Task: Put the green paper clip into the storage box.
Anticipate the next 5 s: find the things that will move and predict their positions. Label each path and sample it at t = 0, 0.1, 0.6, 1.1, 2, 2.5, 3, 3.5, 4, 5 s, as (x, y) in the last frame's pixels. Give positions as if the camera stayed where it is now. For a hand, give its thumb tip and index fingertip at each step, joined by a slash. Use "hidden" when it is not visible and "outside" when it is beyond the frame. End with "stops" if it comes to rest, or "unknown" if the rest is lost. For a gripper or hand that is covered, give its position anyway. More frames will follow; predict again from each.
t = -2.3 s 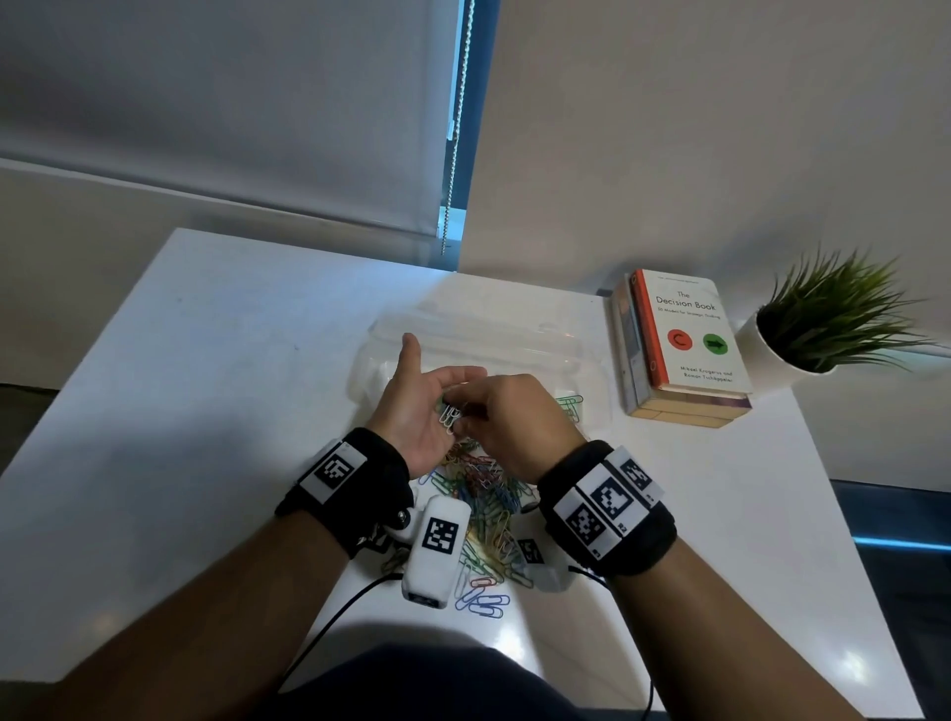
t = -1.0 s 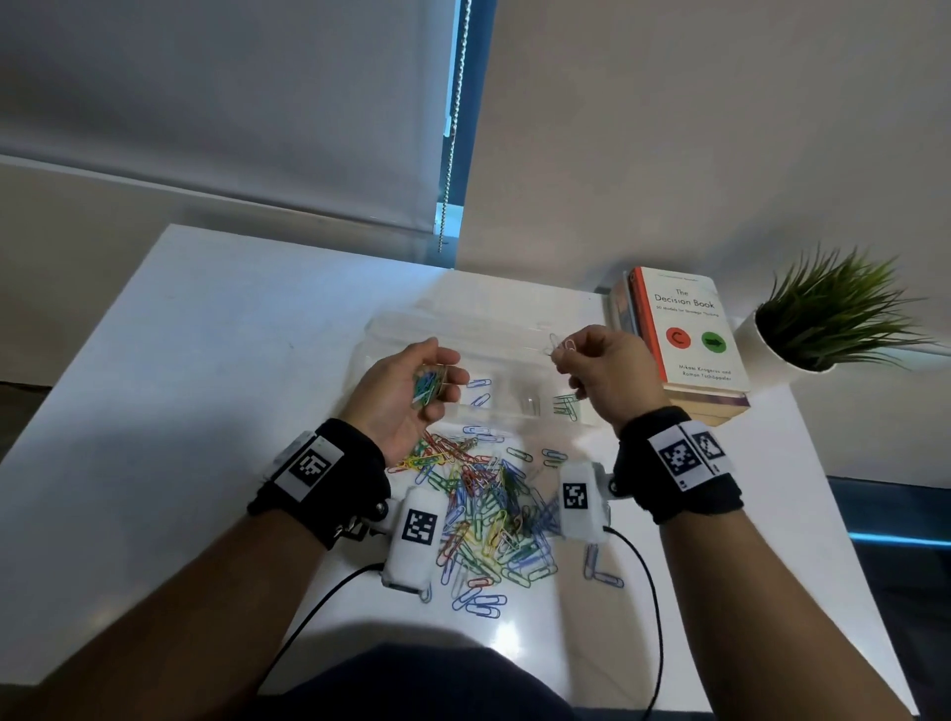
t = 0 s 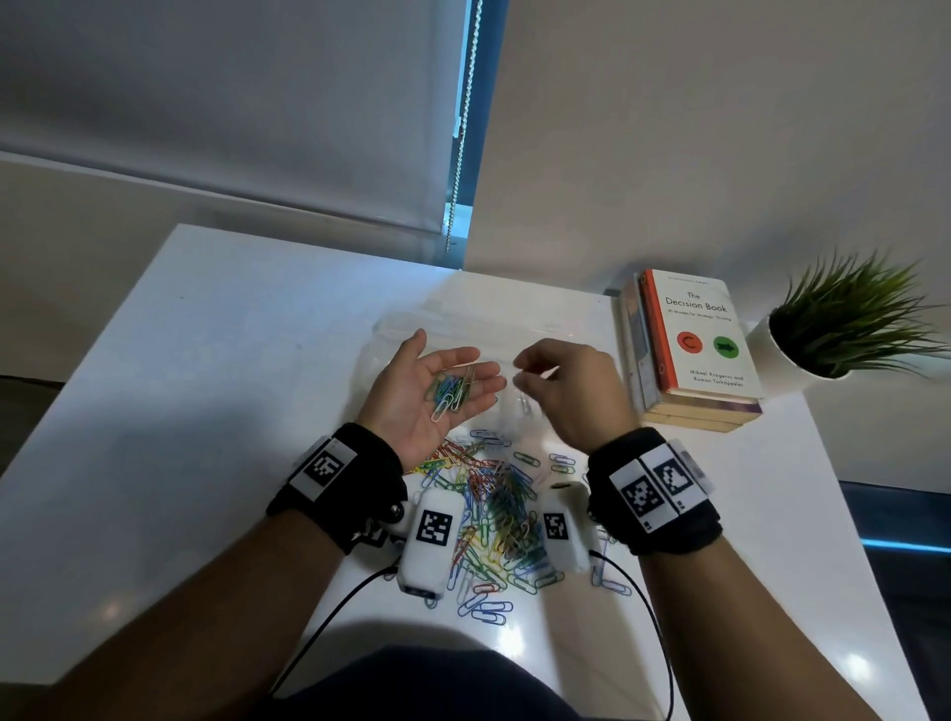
small bunch of mostly green and blue paper clips: (450, 392) (451, 396) (448, 406) (450, 412) (412, 388) (402, 382) (421, 389) (440, 397) (317, 379) (414, 410)
green paper clip: hidden hidden hidden (504, 390) (493, 351) (535, 354) (566, 379) hidden hidden hidden
red paper clip: hidden hidden hidden (498, 383) (441, 359) (431, 354) (431, 365) (468, 372) (393, 371) hidden
left hand: (425, 330)/(480, 356) (423, 332)/(483, 356) (467, 371)/(490, 371) (479, 394)/(494, 384) (431, 352)/(433, 360) (416, 347)/(425, 358) (415, 357)/(424, 368) (454, 372)/(465, 379) (312, 340)/(340, 338) (375, 331)/(451, 361)
right hand: (514, 372)/(513, 366) (476, 392)/(471, 377) (484, 406)/(482, 397) (511, 385)/(502, 384) (504, 360)/(503, 355) (550, 357)/(546, 357) (579, 369)/(572, 372) (471, 374)/(479, 375) (407, 365)/(396, 371) (450, 376)/(435, 368)

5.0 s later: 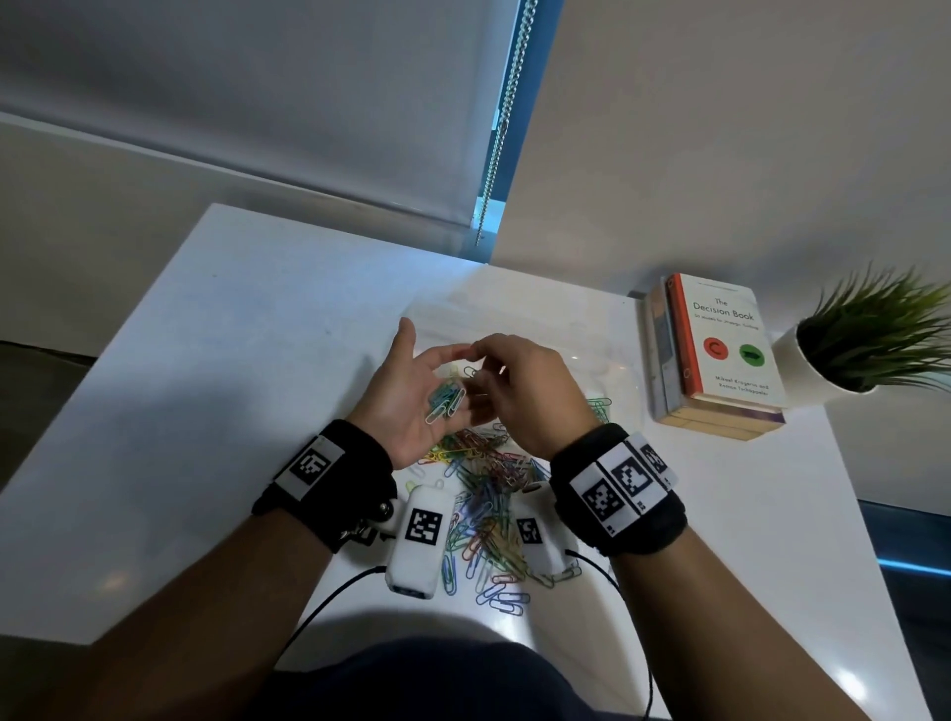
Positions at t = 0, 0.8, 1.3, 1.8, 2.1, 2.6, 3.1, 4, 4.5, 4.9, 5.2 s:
small bunch of mostly green and blue paper clips: (444, 398) (480, 418) (506, 401) (506, 401) (485, 409) (473, 414) (472, 405) (486, 397) (481, 408) (476, 408) (473, 402)
green paper clip: hidden (509, 399) (610, 391) hidden hidden hidden hidden hidden hidden hidden hidden
green paper clip: hidden hidden hidden (515, 399) (510, 409) (553, 398) (580, 383) hidden hidden hidden hidden
green paper clip: hidden hidden hidden hidden hidden hidden hidden hidden hidden (544, 379) (588, 379)
left hand: (411, 318)/(482, 353) (458, 322)/(516, 371) (465, 319)/(538, 360) (512, 395)/(534, 354) (495, 413)/(520, 366) (502, 393)/(514, 392) (495, 372)/(510, 377) (467, 329)/(521, 354) (476, 345)/(519, 359) (503, 386)/(521, 378) (495, 392)/(514, 360)
right hand: (483, 368)/(467, 358) (516, 386)/(525, 392) (612, 390)/(617, 392) (545, 385)/(547, 377) (498, 425)/(510, 407) (558, 396)/(552, 391) (585, 384)/(578, 387) (523, 389)/(520, 385) (499, 401)/(485, 394) (545, 385)/(542, 384) (592, 380)/(595, 383)

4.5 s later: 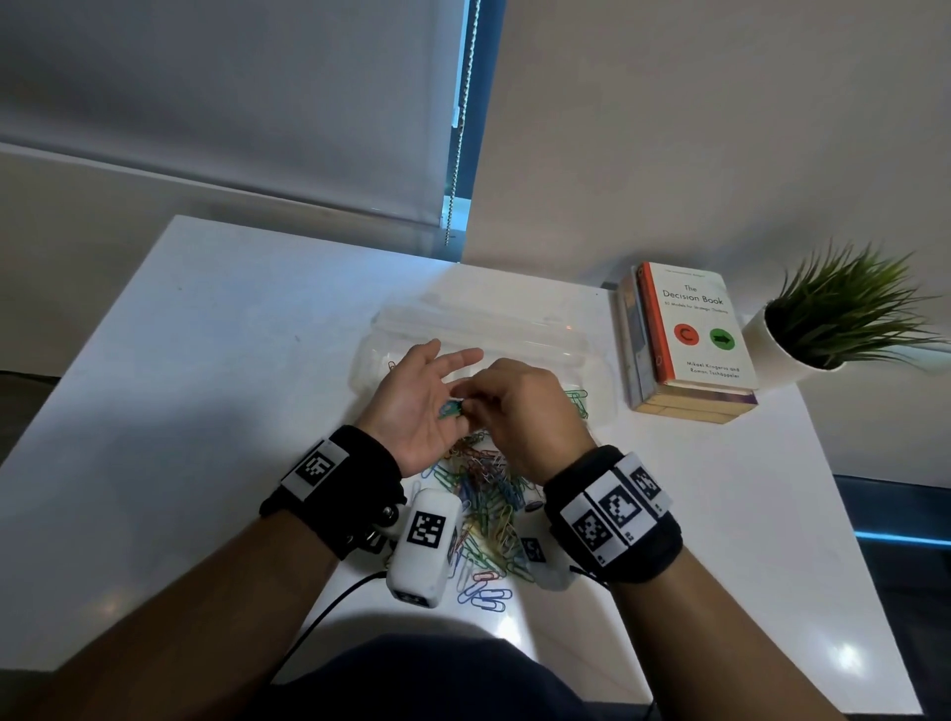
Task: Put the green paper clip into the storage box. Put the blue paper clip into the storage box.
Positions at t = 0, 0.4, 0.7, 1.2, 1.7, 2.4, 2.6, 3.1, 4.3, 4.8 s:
small bunch of mostly green and blue paper clips: (452, 407) (446, 407) (443, 401) (458, 398) (441, 422) (434, 407) (432, 403) hidden hidden hidden
green paper clip: hidden (513, 374) (559, 372) hidden hidden hidden hidden hidden hidden hidden
blue paper clip: hidden hidden hidden (462, 397) (495, 406) hidden hidden hidden hidden hidden
left hand: (443, 344)/(488, 356) (472, 383)/(490, 375) (466, 390)/(482, 357) (448, 339)/(488, 339) (440, 433)/(480, 386) (402, 329)/(463, 350) (409, 325)/(468, 349) (434, 337)/(476, 352) (453, 494)/(456, 459) (450, 464)/(461, 447)
right hand: (469, 399)/(455, 393) (515, 380)/(511, 380) (563, 373)/(566, 375) (468, 400)/(456, 379) (498, 413)/(505, 416) (426, 412)/(422, 393) (436, 407)/(433, 398) (564, 382)/(554, 379) (470, 488)/(449, 461) (491, 471)/(467, 467)

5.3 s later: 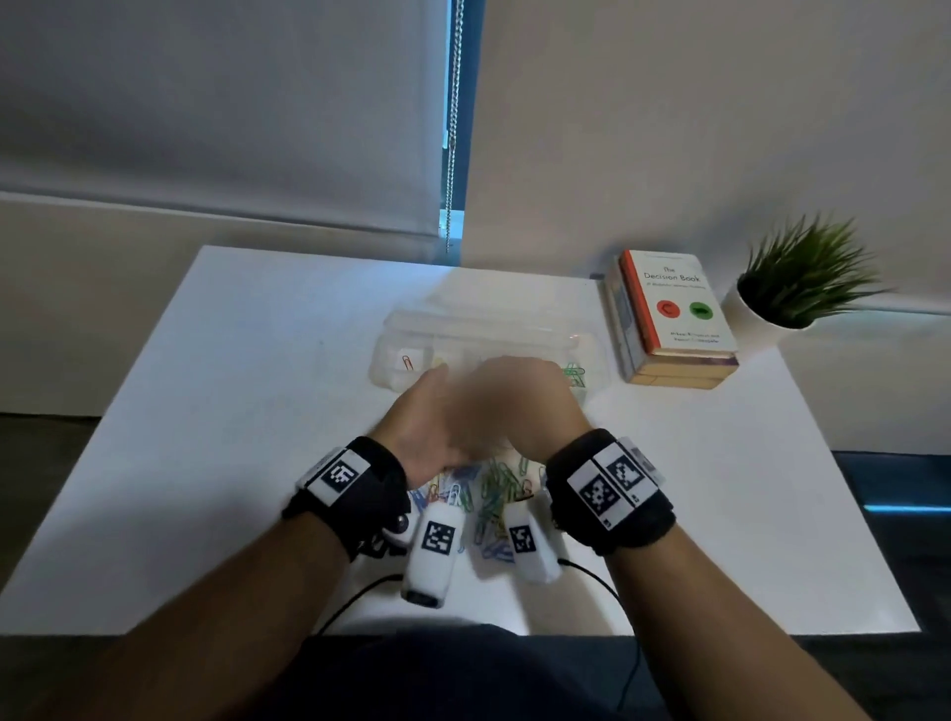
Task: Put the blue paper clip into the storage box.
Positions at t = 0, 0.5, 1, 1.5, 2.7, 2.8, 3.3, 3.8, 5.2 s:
large bunch of multicolored paper clips: (463, 419) (448, 407) (444, 404) (435, 394) (512, 397) (519, 395) (510, 389) (510, 382) (459, 376)
blue paper clip: hidden hidden hidden hidden hidden (531, 375) (548, 329) (530, 354) (515, 357)
left hand: (448, 367)/(487, 389) (450, 371)/(495, 383) (443, 344)/(472, 395) (441, 358)/(471, 388) (509, 351)/(543, 387) (517, 357)/(556, 388) (509, 358)/(546, 378) (508, 359)/(538, 374) (456, 346)/(476, 356)
right hand: (477, 400)/(464, 392) (490, 374)/(480, 359) (456, 391)/(453, 380) (502, 343)/(510, 356) (521, 367)/(525, 375) (532, 360)/(535, 371) (550, 333)/(537, 321) (528, 357)/(534, 363) (523, 348)/(521, 345)

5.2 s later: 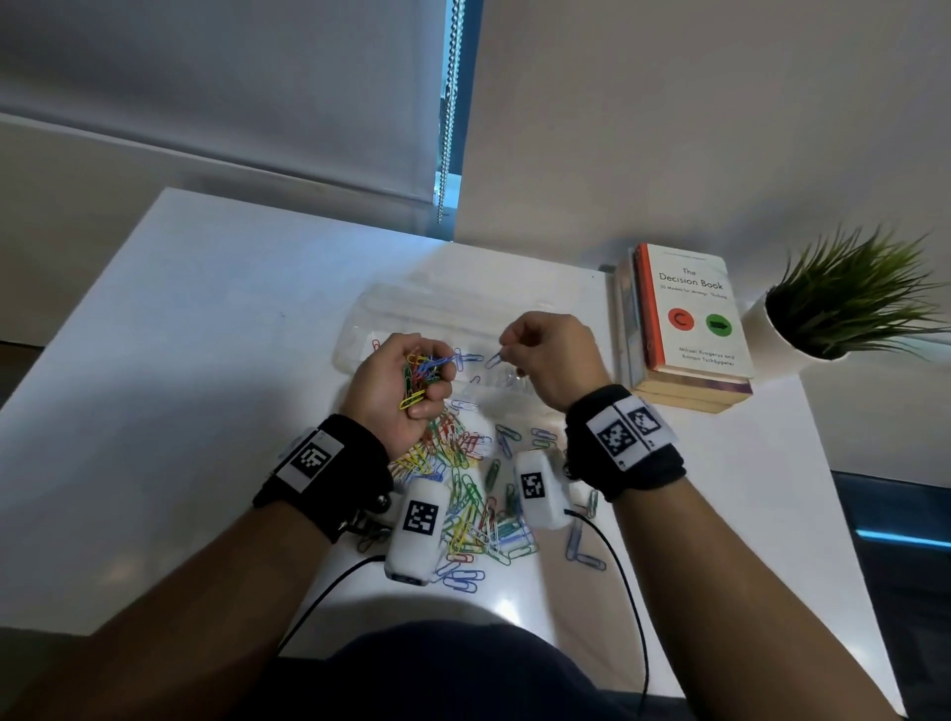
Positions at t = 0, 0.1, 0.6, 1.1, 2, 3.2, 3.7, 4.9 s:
large bunch of multicolored paper clips: (422, 378) (414, 377) (425, 378) (414, 404) (416, 407) (441, 359) (429, 362) (428, 364)
blue paper clip: (493, 360) (471, 352) hidden hidden hidden hidden hidden hidden
blue paper clip: hidden hidden hidden (464, 337) (472, 371) (504, 340) (506, 336) (489, 361)
red paper clip: hidden hidden hidden hidden (463, 369) (485, 343) (477, 357) (485, 354)
left hand: (424, 341)/(445, 357) (412, 338)/(439, 354) (426, 346)/(442, 361) (432, 331)/(439, 354) (455, 347)/(456, 360) (470, 360)/(465, 375) (457, 366)/(454, 381) (462, 366)/(458, 385)
right hand: (504, 350)/(502, 346) (476, 348)/(472, 345) (436, 361)/(441, 363) (479, 329)/(481, 334) (492, 373)/(490, 377) (531, 341)/(532, 337) (536, 347)/(538, 338) (512, 353)/(505, 348)

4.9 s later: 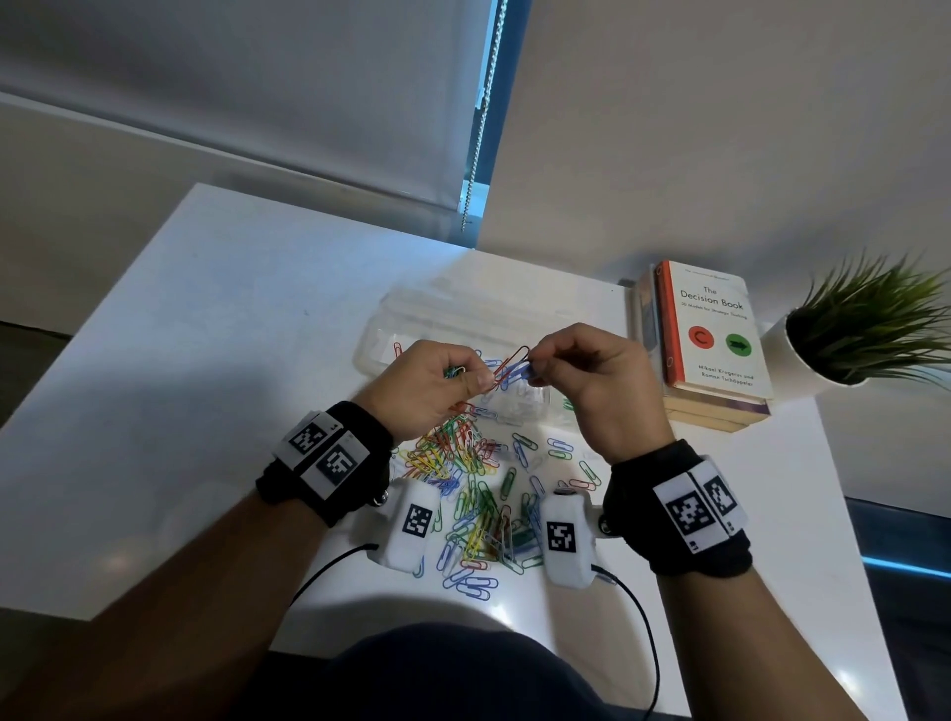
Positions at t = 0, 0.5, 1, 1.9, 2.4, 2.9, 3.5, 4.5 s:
large bunch of multicolored paper clips: (455, 370) (453, 360) (453, 355) (462, 361) (468, 370) (464, 356) (462, 374) (425, 343)
blue paper clip: (517, 370) (518, 361) (510, 366) (505, 386) (520, 361) (519, 353) (517, 373) (475, 329)
red paper clip: (511, 363) (505, 346) (506, 333) (527, 349) (553, 348) (536, 377) (537, 371) (503, 336)
left hand: (488, 374)/(484, 392) (485, 357)/(485, 377) (493, 351)/(493, 363) (503, 364)/(499, 375) (502, 366)/(510, 382) (496, 350)/(504, 366) (495, 371)/(502, 383) (461, 334)/(467, 346)
right hand: (539, 363)/(534, 358) (552, 367)/(544, 360) (530, 379)/(520, 375) (516, 370)/(511, 373) (546, 357)/(546, 379) (538, 383)/(541, 411) (544, 380)/(544, 405) (519, 353)/(514, 341)

